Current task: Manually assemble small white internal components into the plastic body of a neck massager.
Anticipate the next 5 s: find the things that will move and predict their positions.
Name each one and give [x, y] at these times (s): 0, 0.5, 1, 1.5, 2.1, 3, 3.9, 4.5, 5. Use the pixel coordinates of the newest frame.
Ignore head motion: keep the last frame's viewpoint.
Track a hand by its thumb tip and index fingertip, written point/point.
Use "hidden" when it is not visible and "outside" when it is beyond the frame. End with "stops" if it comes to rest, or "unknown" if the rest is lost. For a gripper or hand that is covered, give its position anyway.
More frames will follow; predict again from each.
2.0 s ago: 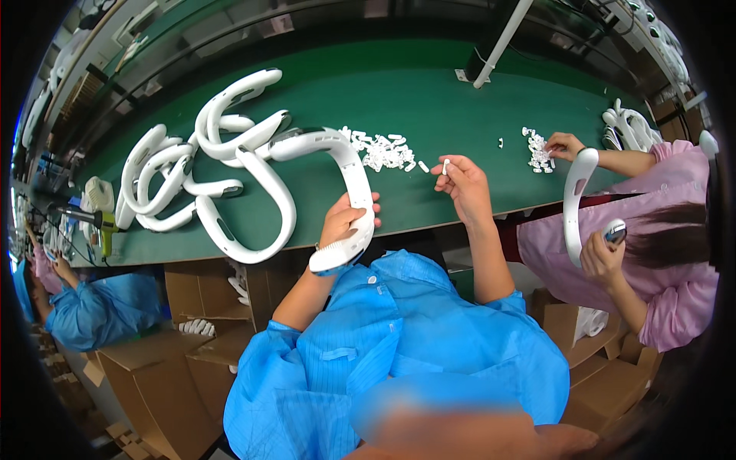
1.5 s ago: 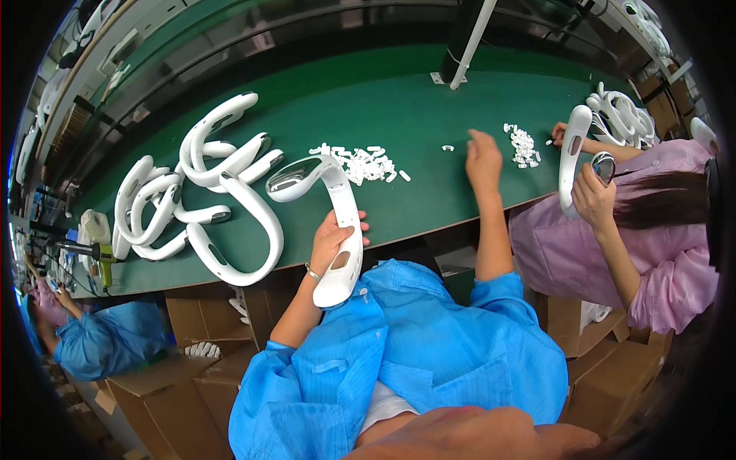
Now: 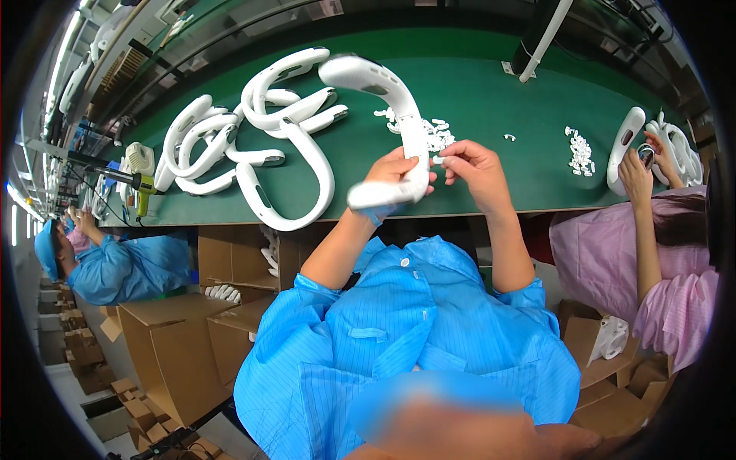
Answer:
white neck massager with chrome tips: [408, 118] [428, 124] [446, 129] [462, 144] [462, 146] [464, 144] [456, 159] [447, 156] [429, 175]
small white plastic clip: [438, 160] [425, 171] [429, 176] [434, 181] [434, 181] hidden hidden hidden [438, 201]
left hand: [416, 158]/[425, 153] [434, 185]/[432, 156] [434, 179]/[432, 157] [437, 190]/[435, 161] [438, 188]/[437, 161] [439, 204]/[433, 164] [443, 223]/[442, 187] [442, 222]/[444, 186] [433, 197]/[438, 191]
right hand: [451, 160]/[446, 157] [438, 174]/[433, 172] [455, 179]/[456, 169] [446, 185]/[446, 163] [444, 183]/[444, 167] [439, 199]/[452, 191] [433, 213]/[451, 214] [441, 209]/[439, 199] [447, 204]/[435, 192]

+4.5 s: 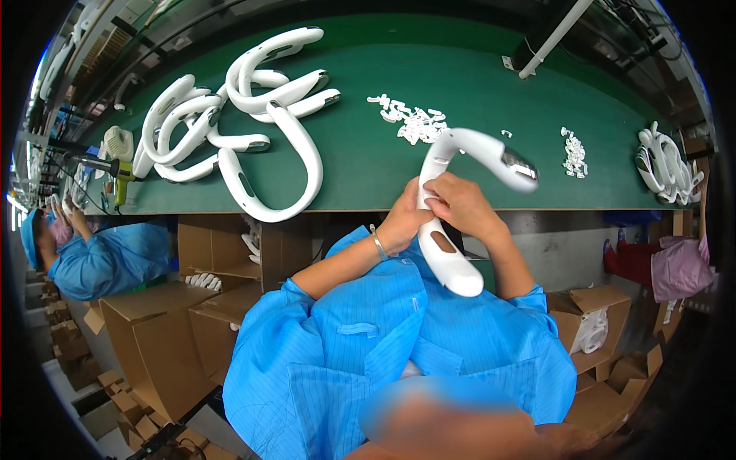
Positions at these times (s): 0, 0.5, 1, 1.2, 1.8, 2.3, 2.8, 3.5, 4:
white neck massager with chrome tips: [443, 149] [423, 168] [424, 175] [423, 177] [434, 160] [437, 161] [438, 151] [473, 128] [406, 106]
small white plastic clip: hidden [432, 196] [430, 173] [429, 163] hidden hidden hidden hidden hidden
left hand: [434, 217]/[437, 180] [426, 191]/[430, 185] [433, 184]/[429, 160] [439, 190]/[436, 162] [436, 187]/[436, 157] [431, 187]/[442, 179] [431, 169]/[440, 172] [470, 164]/[472, 160] [401, 142]/[395, 137]
right hand: [434, 205]/[433, 195] [441, 200]/[430, 187] [440, 166]/[439, 165] [438, 168]/[442, 165] [437, 192]/[447, 181] [447, 184]/[450, 155] [448, 167]/[437, 160] [468, 179]/[463, 164] [457, 157]/[459, 143]

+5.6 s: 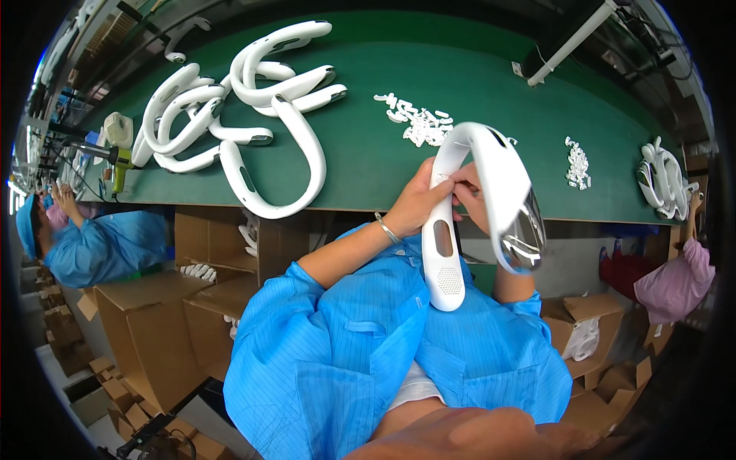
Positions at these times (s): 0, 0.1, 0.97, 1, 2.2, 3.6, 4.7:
white neck massager with chrome tips: [467, 138] [472, 144] [464, 124] [465, 122] [457, 150] [496, 153] [485, 143]
left hand: [454, 183]/[454, 161] [450, 184]/[452, 163] [447, 163]/[457, 159] [445, 159]/[457, 157] [480, 195]/[485, 182] [451, 195]/[459, 152] [448, 183]/[447, 145]
right hand: [463, 190]/[463, 182] [456, 186]/[456, 181] [460, 180]/[461, 166] [460, 178]/[462, 163] [480, 202]/[501, 172] [454, 177]/[466, 186] [443, 167]/[448, 174]

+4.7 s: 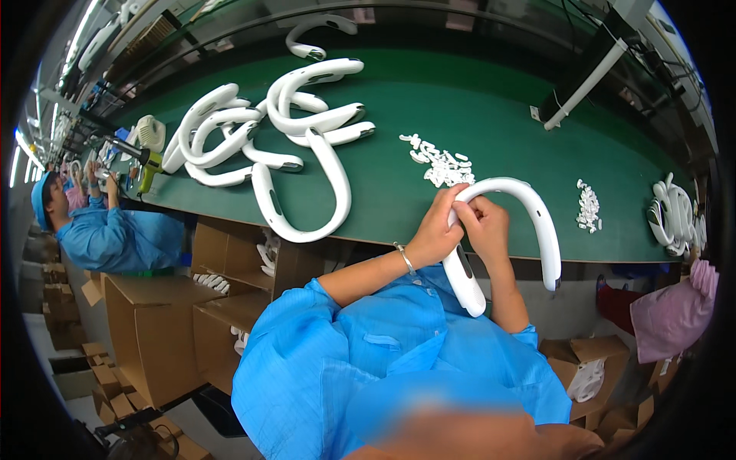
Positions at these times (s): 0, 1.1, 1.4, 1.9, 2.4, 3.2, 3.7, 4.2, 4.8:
white neck massager with chrome tips: [500, 185] [394, 145] [416, 152] [439, 147] [465, 135] [485, 167] [494, 181] [497, 131] [653, 199]
white neck massager with chrome tips: [301, 28] [301, 28] [301, 28] [301, 28] [301, 28] [301, 28] [301, 28] [301, 28] [424, 22]
small white plastic clip: hidden hidden [461, 156] [463, 164] [457, 182] hidden hidden hidden hidden
left hand: [463, 222]/[465, 186] [407, 181]/[412, 175] [425, 180]/[427, 172] [444, 187]/[445, 172] [459, 192]/[460, 169] [463, 197]/[466, 175] [467, 198]/[470, 180] [500, 170]/[500, 165] [428, 43]/[412, 34]

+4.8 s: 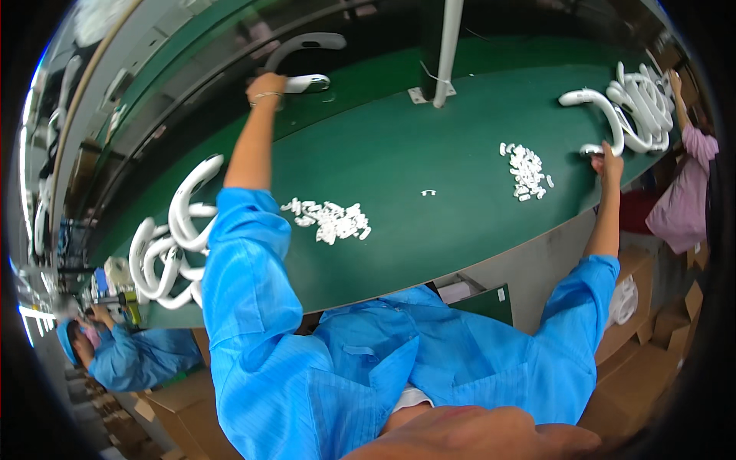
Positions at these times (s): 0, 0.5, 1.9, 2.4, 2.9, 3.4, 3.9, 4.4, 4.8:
white neck massager with chrome tips: [611, 114] [596, 118] stops
white neck massager with chrome tips: [282, 54] [294, 56] [244, 309] [249, 295] [208, 328] [220, 255] [236, 268] [238, 286] [253, 286]
small white plastic clip: [429, 192] [429, 189] hidden hidden [356, 227] [333, 220] [322, 232] hidden hidden
left hand: [289, 77]/[272, 76] [289, 83]/[290, 81] [369, 220]/[368, 194] [364, 216]/[367, 200] [358, 216]/[360, 198] [337, 211]/[339, 188] [337, 229]/[340, 211] [332, 241]/[336, 223] [338, 249]/[343, 227]
right hand: [605, 149]/[602, 158] [438, 196]/[438, 178] [379, 218]/[370, 216] [380, 234]/[365, 220] [372, 224]/[370, 215] [356, 215]/[350, 211] [344, 228]/[338, 221] [343, 240]/[343, 227] [340, 248]/[331, 224]

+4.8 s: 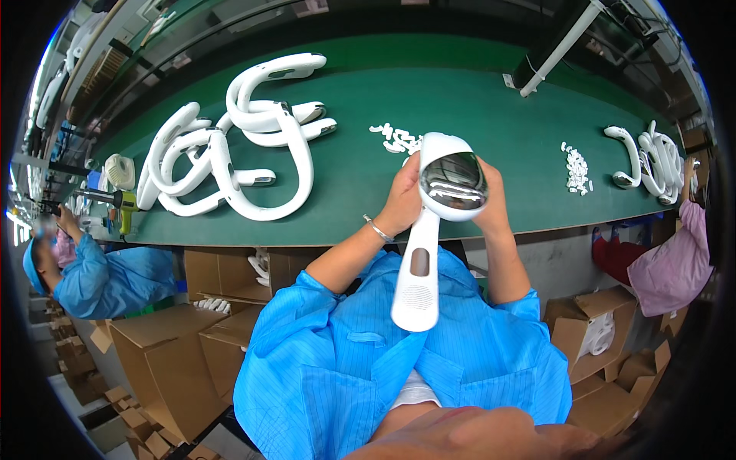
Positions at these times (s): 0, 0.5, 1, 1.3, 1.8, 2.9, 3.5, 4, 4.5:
white neck massager with chrome tips: [439, 159] [430, 168] [443, 159] [442, 145] [422, 149] [422, 155] [443, 157] [399, 153] [432, 160]
left hand: [438, 180]/[446, 161] [429, 179]/[444, 165] [437, 175]/[442, 156] [439, 167]/[445, 160] [427, 165]/[434, 156] [421, 185]/[424, 162] [427, 187]/[421, 160] [402, 175]/[421, 179] [422, 194]/[428, 173]
right hand: [451, 176]/[448, 151] [449, 183]/[450, 156] [453, 175]/[450, 158] [449, 170]/[449, 157] [437, 168]/[432, 148] [424, 184]/[430, 166] [423, 179]/[432, 169] [436, 194]/[435, 184] [435, 210]/[436, 203]

